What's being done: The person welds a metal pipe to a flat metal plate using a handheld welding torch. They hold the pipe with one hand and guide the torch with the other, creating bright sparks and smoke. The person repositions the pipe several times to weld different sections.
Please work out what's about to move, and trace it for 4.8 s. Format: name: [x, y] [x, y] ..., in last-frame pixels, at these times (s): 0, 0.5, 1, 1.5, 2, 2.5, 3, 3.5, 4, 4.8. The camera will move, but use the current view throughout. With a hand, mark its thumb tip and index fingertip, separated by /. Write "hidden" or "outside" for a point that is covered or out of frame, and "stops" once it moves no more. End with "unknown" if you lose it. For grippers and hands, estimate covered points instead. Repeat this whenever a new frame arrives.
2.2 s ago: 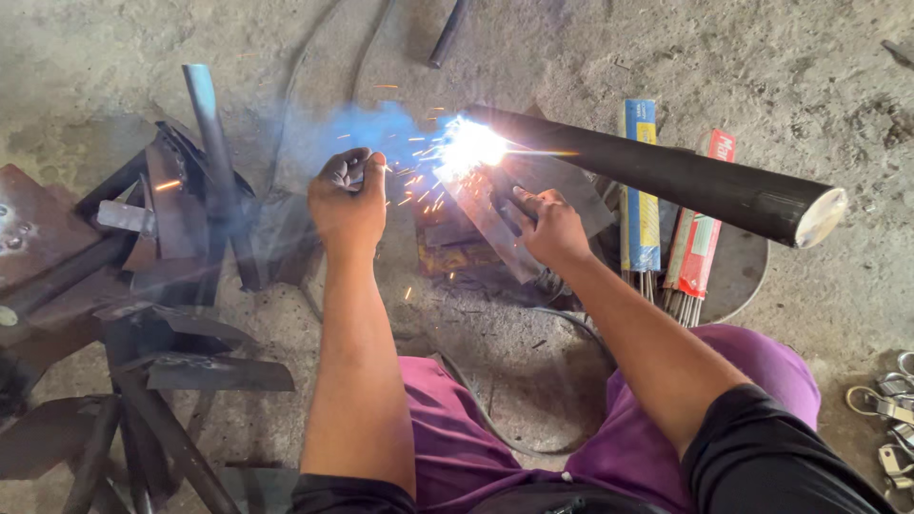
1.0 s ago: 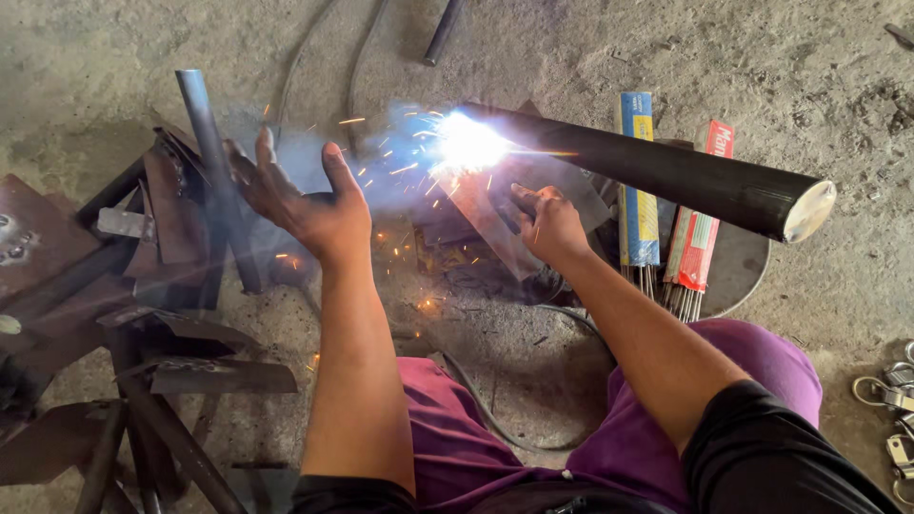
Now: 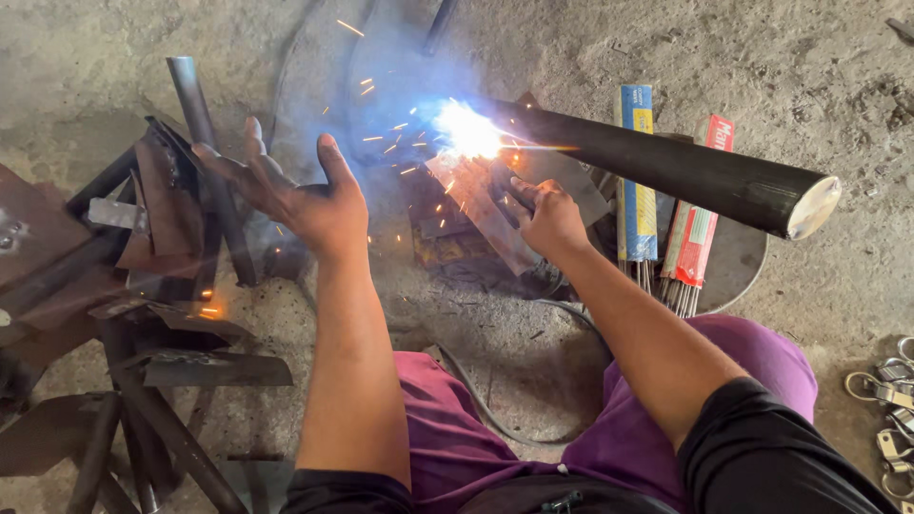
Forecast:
metal pipe with welded plate: [607, 151] [607, 151] [607, 151] [607, 151] [607, 151] [484, 157] [463, 184] [459, 201] [455, 198] [480, 196]
black welding electrode holder: [513, 188] [513, 187] [507, 184] [519, 196] [579, 197] [543, 178] [470, 170] [455, 178] [456, 175] [463, 175]
left hand: [325, 128]/[242, 110] [320, 123]/[240, 108] [313, 122]/[232, 111] [334, 115]/[263, 92] [541, 161]/[525, 87] [443, 158]/[425, 109] [414, 210]/[394, 171] [422, 237]/[398, 179] [387, 235]/[383, 183] [404, 241]/[385, 175]
right hand: [505, 198]/[506, 174] [512, 201]/[506, 168] [502, 198]/[497, 164] [528, 212]/[526, 180] [604, 156]/[571, 179] [542, 147]/[538, 182] [448, 165]/[482, 166] [427, 178]/[471, 144] [425, 182]/[478, 152] [439, 183]/[480, 157]

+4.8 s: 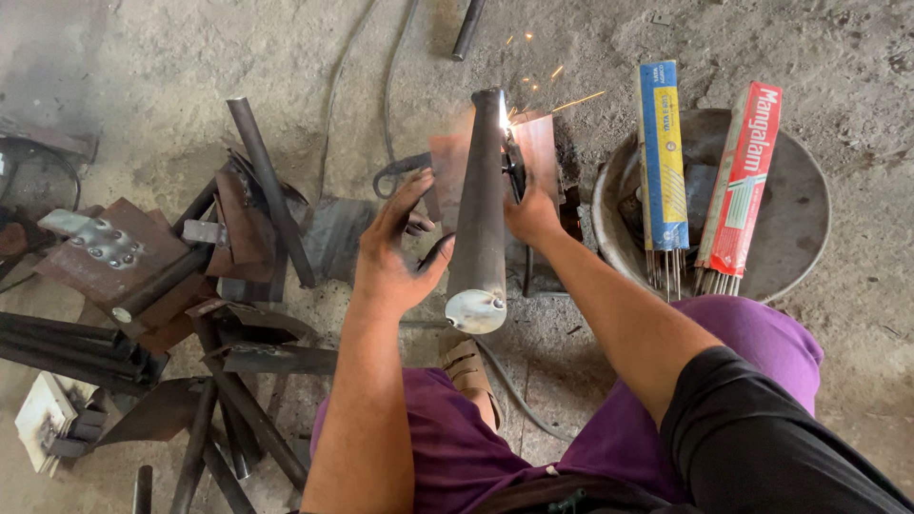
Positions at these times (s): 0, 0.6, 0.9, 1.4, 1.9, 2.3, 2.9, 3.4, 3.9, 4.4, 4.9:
black welding electrode holder: [516, 171] [508, 173] [508, 174] [508, 176] [508, 176] [508, 178] [501, 180] [578, 163] [678, 82] [746, 147] [851, 256]
left hand: [450, 242]/[426, 180] [460, 248]/[436, 186] [457, 245]/[434, 185] [449, 246]/[429, 187] [448, 240]/[426, 183] [443, 240]/[424, 185] [431, 243]/[416, 181] [460, 212]/[438, 151] [498, 229]/[481, 186] [564, 230]/[553, 204] [638, 284]/[651, 273]
right hand: [491, 182]/[533, 152] [479, 185]/[526, 155] [480, 183]/[511, 139] [480, 189]/[525, 158] [476, 189]/[522, 162] [477, 190]/[523, 161] [475, 190]/[520, 167] [573, 151]/[565, 167] [671, 110]/[694, 87] [750, 149]/[712, 157] [859, 257]/[816, 255]

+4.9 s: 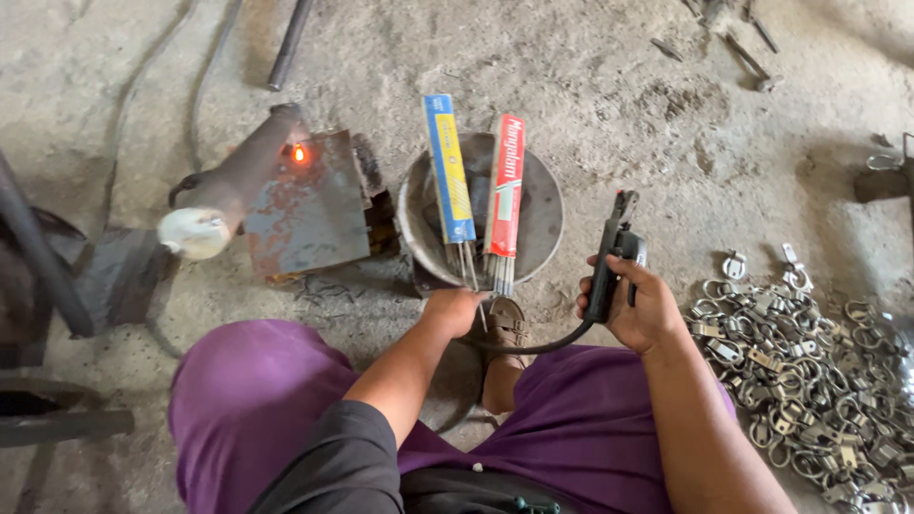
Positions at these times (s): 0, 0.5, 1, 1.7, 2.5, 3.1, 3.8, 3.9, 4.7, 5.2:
metal pipe with welded plate: [260, 178] [260, 178] [260, 178] [260, 178] [260, 178] [260, 178] [260, 178] [260, 178] [263, 170] [260, 90]
black welding electrode holder: [613, 260] [604, 275] [818, 353] [659, 230] [659, 217] [596, 197] [536, 194] [517, 203] [511, 210] [553, 203]
thin welding rod: [476, 290] [438, 274] [448, 305] [464, 353] [576, 208] [516, 193] [446, 189] [421, 193] [488, 157] [530, 134]
left hand: [477, 304]/[487, 294] [446, 330]/[446, 331] [471, 302]/[487, 298] [485, 345]/[484, 355] [522, 235]/[525, 223] [459, 235]/[466, 219] [379, 228]/[379, 214] [353, 226]/[345, 216] [324, 205]/[274, 140] outside
right hand: [616, 260]/[593, 262] [590, 280]/[594, 285] [866, 408]/[783, 391] [629, 232]/[639, 230] [638, 235]/[640, 229] [586, 228]/[583, 208] [531, 226]/[530, 195] [526, 226]/[510, 203] [499, 211]/[499, 209] [527, 211]/[559, 181]

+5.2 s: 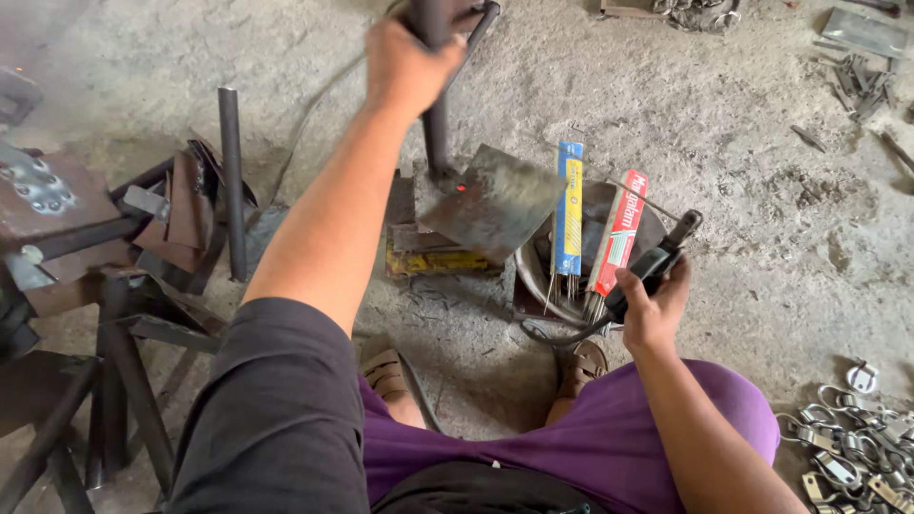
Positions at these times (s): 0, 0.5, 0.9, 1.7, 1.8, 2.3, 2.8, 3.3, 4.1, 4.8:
metal pipe with welded plate: [437, 114] [382, 154] [346, 180] [323, 176] [317, 169] [357, 162] [370, 157] [371, 157] stops
black welding electrode holder: [650, 267] [583, 265] [574, 250] [602, 242] [593, 248] [618, 243] [594, 262] [596, 252] [581, 260] [590, 260]
thin welding rod: [640, 196] [514, 208] [508, 201] [536, 196] [526, 197] [562, 196] [543, 211] [541, 204] [532, 211] [540, 202]
left hand: [461, 40]/[437, 28] [384, 124]/[357, 104] [342, 174]/[316, 165] [330, 194]/[307, 191] [337, 199]/[312, 190] [378, 178]/[360, 168] [373, 190]/[354, 173] [373, 187]/[355, 171] [373, 189]/[357, 170] [374, 182]/[354, 168]
right hand: [621, 268]/[661, 246] [556, 302]/[602, 242] [542, 286]/[582, 219] [563, 268]/[603, 232] [556, 277]/[606, 226] [580, 274]/[623, 225] [571, 294]/[610, 232] [566, 290]/[621, 229] [552, 292]/[591, 228] [559, 287]/[599, 234]

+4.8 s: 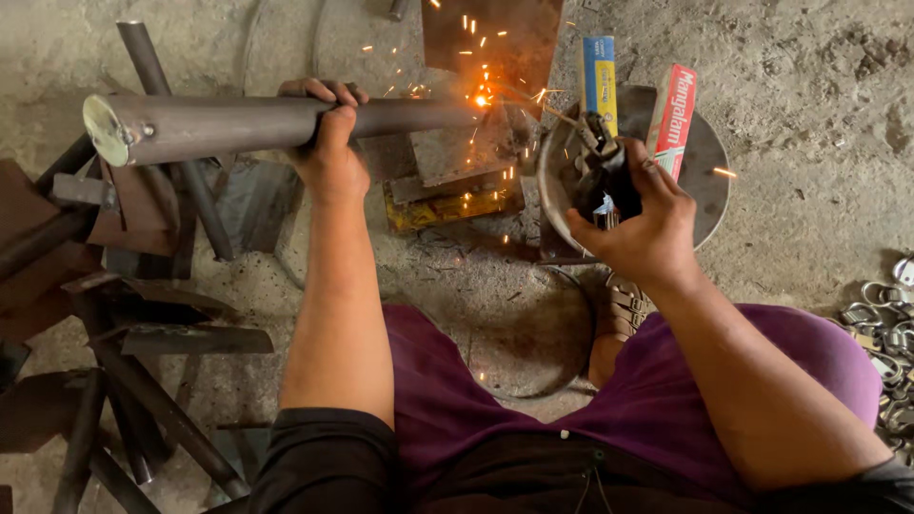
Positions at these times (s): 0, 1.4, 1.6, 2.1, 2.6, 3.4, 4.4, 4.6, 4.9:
black welding electrode holder: [607, 171] [590, 172] [589, 172] [589, 173] [582, 176] [576, 183] [565, 221] stops
thin welding rod: [546, 109] [537, 125] [532, 123] [532, 115] [532, 125] [529, 131] [531, 157] [527, 157] [524, 156]
left hand: [347, 110]/[320, 97] [338, 114]/[318, 99] [338, 110]/[316, 95] [337, 103]/[314, 94] [339, 104]/[317, 96] [348, 93]/[322, 86] [400, 87]/[374, 82] [395, 82]/[370, 80] [389, 82]/[366, 80]
right hand: [574, 206]/[617, 140] [558, 214]/[584, 150] [558, 213]/[587, 149] [554, 211]/[596, 132] [554, 218]/[600, 139] [553, 220]/[595, 149] [535, 247]/[577, 190] [533, 249]/[573, 196] [532, 250]/[570, 200]

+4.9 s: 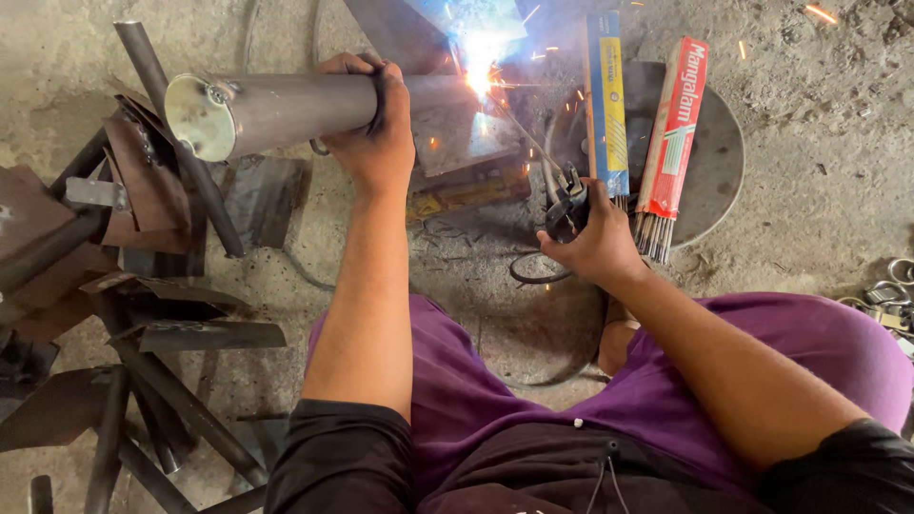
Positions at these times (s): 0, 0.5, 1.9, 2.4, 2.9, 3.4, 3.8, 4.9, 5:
metal pipe with welded plate: [368, 101] [366, 102] [352, 94] [348, 94] [348, 93] [348, 96] [347, 91] [326, 141] [327, 142]
black welding electrode holder: [570, 206] [559, 208] [560, 210] [558, 212] [560, 214] [560, 213] [594, 188] [585, 158] [579, 159]
thin welding rod: [531, 140] [525, 138] [523, 144] [518, 138] [520, 139] [522, 143] [569, 118] [532, 109] [528, 111]
left hand: [391, 71]/[368, 70] [387, 69]/[364, 68] [374, 61]/[350, 65] [371, 61]/[347, 65] [372, 61]/[343, 63] [372, 61]/[346, 64] [375, 59]/[345, 61] [272, 144]/[249, 136] [269, 148]/[247, 139]
right hand: [542, 237]/[580, 184] [536, 236]/[571, 183] [534, 240]/[568, 194] [531, 244]/[568, 197] [531, 243]/[567, 200] [531, 242]/[562, 204] [548, 212]/[595, 174] [551, 205]/[604, 128] [547, 208]/[591, 129]

